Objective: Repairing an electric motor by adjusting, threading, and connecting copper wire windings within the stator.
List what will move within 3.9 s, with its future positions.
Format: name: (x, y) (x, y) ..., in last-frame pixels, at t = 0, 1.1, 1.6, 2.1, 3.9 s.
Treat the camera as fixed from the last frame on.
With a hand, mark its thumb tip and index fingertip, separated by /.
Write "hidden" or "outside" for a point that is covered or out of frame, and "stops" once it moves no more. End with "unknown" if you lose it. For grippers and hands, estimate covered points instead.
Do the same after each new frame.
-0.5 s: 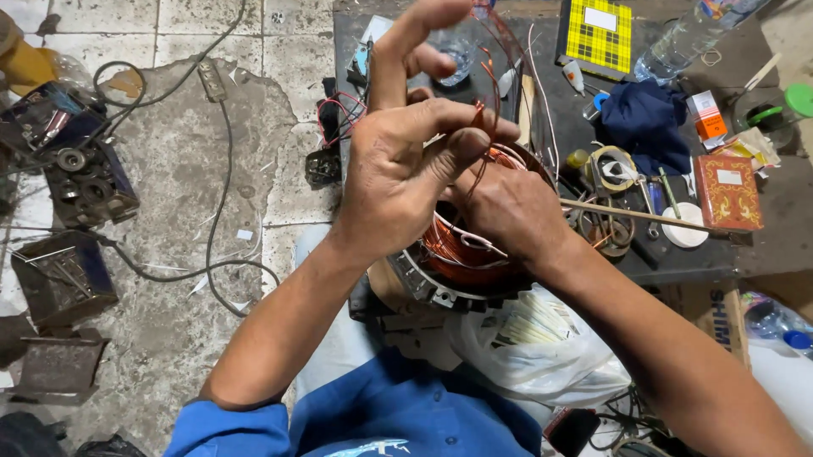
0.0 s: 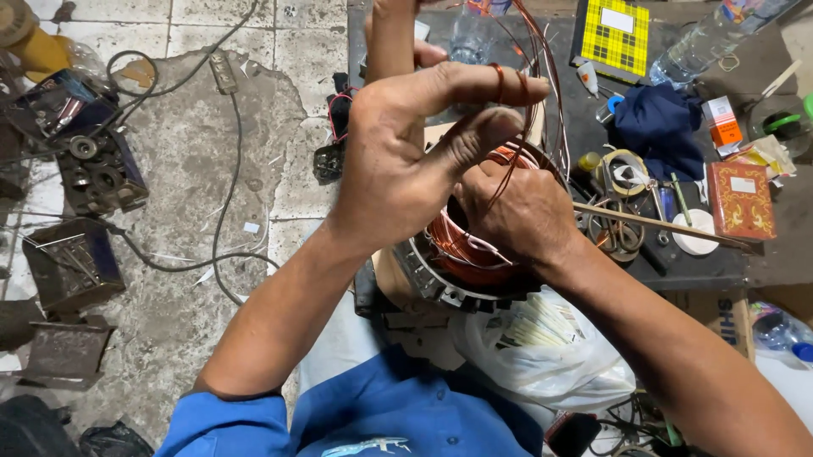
long bamboo stick: (607, 213) (608, 215) (602, 216) (615, 249) hidden
copper wire strand: (522, 137) (451, 118) (467, 154) (479, 182) (640, 246)
left hand: (518, 116)/(530, 89) (491, 45)/(531, 50) (307, 125)/(320, 134) (435, 189)/(446, 166) (476, 187)/(486, 181)
right hand: (460, 186)/(473, 181) (441, 185)/(477, 185) (454, 180)/(487, 201) (463, 179)/(493, 222) unknown

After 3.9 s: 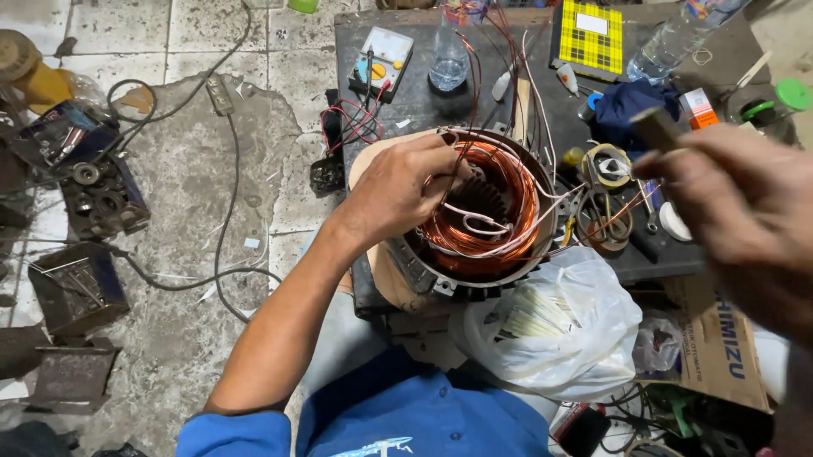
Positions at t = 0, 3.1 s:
copper wire strand: (610, 218) (602, 243)
left hand: (456, 175)/(465, 168) (407, 193)/(393, 178)

